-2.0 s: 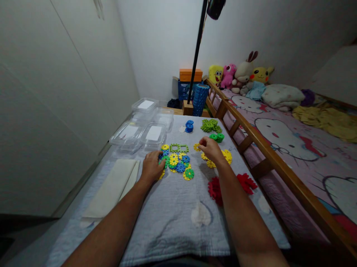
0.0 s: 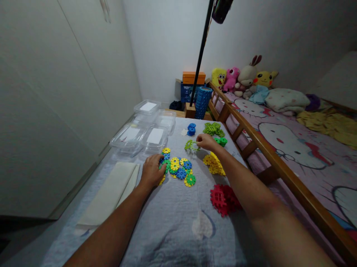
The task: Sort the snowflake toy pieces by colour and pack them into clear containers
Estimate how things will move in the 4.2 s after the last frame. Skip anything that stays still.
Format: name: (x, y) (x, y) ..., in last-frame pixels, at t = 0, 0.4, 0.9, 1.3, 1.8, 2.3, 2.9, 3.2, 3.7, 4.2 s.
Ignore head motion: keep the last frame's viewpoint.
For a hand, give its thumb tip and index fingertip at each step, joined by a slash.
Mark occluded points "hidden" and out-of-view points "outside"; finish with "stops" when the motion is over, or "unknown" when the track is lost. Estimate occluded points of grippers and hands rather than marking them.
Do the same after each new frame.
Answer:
lime green square frame piece: (194, 146) (198, 143) (211, 129) (211, 128) (211, 127) hidden hidden hidden hidden hidden
lime green square frame piece: (189, 147) (196, 148) (196, 148) (196, 148) (196, 148) (196, 148) (204, 135) (215, 129) (214, 128) hidden
right hand: (199, 144)/(197, 144) (202, 142)/(201, 142) (211, 128)/(213, 127) unknown

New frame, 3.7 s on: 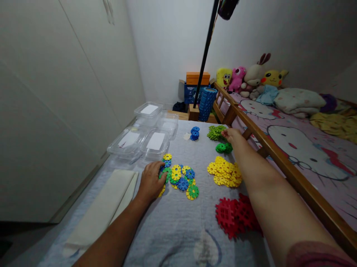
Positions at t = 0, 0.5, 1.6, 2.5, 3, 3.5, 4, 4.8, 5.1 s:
blue snowflake piece: (190, 174) (190, 174) (190, 173) (196, 134) (194, 134) hidden hidden hidden hidden
yellow snowflake piece: hidden hidden (185, 170) (185, 170) (185, 170) (185, 170) (187, 170) (190, 166) (213, 163)
yellow snowflake piece: hidden hidden hidden (160, 190) (160, 187) (160, 184) (166, 175) stops
left hand: (166, 172)/(166, 165) (165, 172)/(166, 165) (168, 186)/(164, 165) (166, 175)/(161, 169) (159, 195)/(162, 175) (159, 190)/(164, 175) (169, 179)/(168, 167) stops
right hand: (223, 130)/(224, 127) (223, 130)/(226, 128) (191, 174)/(191, 171) (197, 135)/(200, 134) (197, 137)/(200, 135) (188, 168)/(185, 165) (188, 170)/(188, 168) (193, 165)/(192, 161) (216, 163)/(214, 160)

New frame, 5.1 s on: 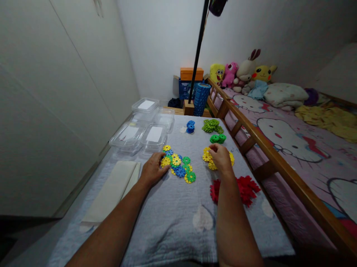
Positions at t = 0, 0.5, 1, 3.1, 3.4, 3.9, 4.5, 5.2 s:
yellow snowflake piece: (208, 151) (224, 155) hidden hidden hidden hidden hidden hidden
green snowflake piece: (187, 168) (187, 168) (187, 168) (222, 137) stops
yellow snowflake piece: (190, 168) (190, 168) (190, 168) (190, 168) (190, 168) (188, 167) (212, 152) (214, 151)
right hand: (210, 151)/(208, 149) (225, 155)/(226, 153) (216, 156)/(215, 154) (225, 138)/(226, 137) (226, 137)/(227, 136) (191, 167)/(191, 165) (212, 156)/(211, 156) (219, 153)/(216, 152)

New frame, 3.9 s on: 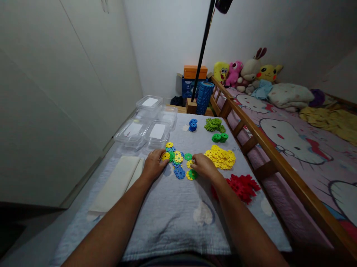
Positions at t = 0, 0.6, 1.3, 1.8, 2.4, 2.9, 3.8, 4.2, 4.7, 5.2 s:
yellow snowflake piece: (190, 164) (214, 150) (216, 149) hidden hidden hidden hidden hidden hidden hidden
green snowflake piece: (192, 174) (192, 174) (192, 174) (193, 173) (203, 161) hidden hidden (224, 136) hidden hidden
yellow snowflake piece: (189, 176) (189, 176) (189, 176) (189, 176) (189, 176) (189, 176) (189, 176) (190, 174) (210, 154) (233, 152)
left hand: (168, 159)/(167, 152) (169, 160)/(168, 153) (169, 160)/(168, 154) (169, 160)/(168, 154) (169, 160)/(168, 155) (169, 160)/(168, 154) (169, 160)/(168, 154) (169, 159)/(168, 155) (171, 161)/(170, 156) (177, 181)/(174, 154)
right hand: (193, 164)/(193, 162) (213, 154)/(213, 154) (221, 152)/(218, 150) (193, 178)/(191, 172) (205, 160)/(203, 160) unknown

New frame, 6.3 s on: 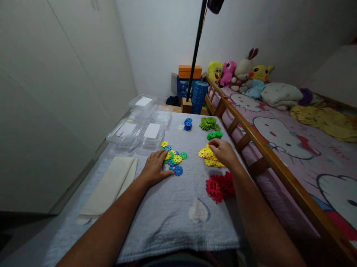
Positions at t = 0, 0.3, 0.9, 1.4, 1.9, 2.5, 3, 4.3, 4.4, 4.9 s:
yellow snowflake piece: (177, 159) (176, 159) (177, 161) (202, 151) (224, 148) (221, 149) (220, 149) hidden hidden hidden
green snowflake piece: hidden hidden hidden (178, 160) (178, 160) (178, 160) (178, 160) (178, 159) (178, 158) (208, 135)
left hand: (173, 172)/(169, 152) (173, 171)/(169, 153) (172, 169)/(168, 153) (171, 169)/(168, 153) (172, 169)/(169, 153) (171, 169)/(169, 154) (171, 168)/(169, 154) (166, 161)/(167, 153) stops
right hand: (209, 146)/(207, 147) (180, 165)/(178, 159) (178, 165)/(177, 166) (204, 150)/(201, 151) (227, 145)/(225, 146) (224, 148)/(220, 147) (224, 150)/(218, 149) (180, 162)/(177, 157) (180, 162)/(178, 157) (209, 134)/(211, 134)

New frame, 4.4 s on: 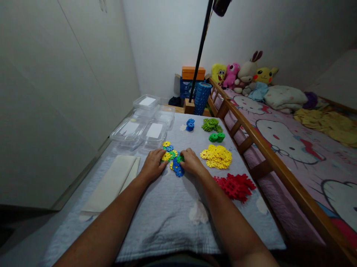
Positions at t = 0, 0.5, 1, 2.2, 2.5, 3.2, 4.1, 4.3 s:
green snowflake piece: (180, 159) (211, 136) (221, 135) (221, 135) hidden hidden hidden hidden
yellow snowflake piece: (166, 156) (166, 156) (166, 157) (164, 157) (167, 154) (188, 147) (222, 150) hidden
left hand: (167, 161)/(168, 153) (167, 160)/(168, 154) (167, 160)/(167, 154) (160, 159)/(162, 152) (160, 159)/(163, 153) (163, 160)/(165, 154) stops
right hand: (182, 162)/(179, 157) (212, 135)/(213, 136) (222, 134)/(226, 134) (164, 159)/(164, 152) (168, 156)/(167, 155) (190, 147)/(191, 151) (224, 150)/(225, 150) (207, 151)/(207, 151)

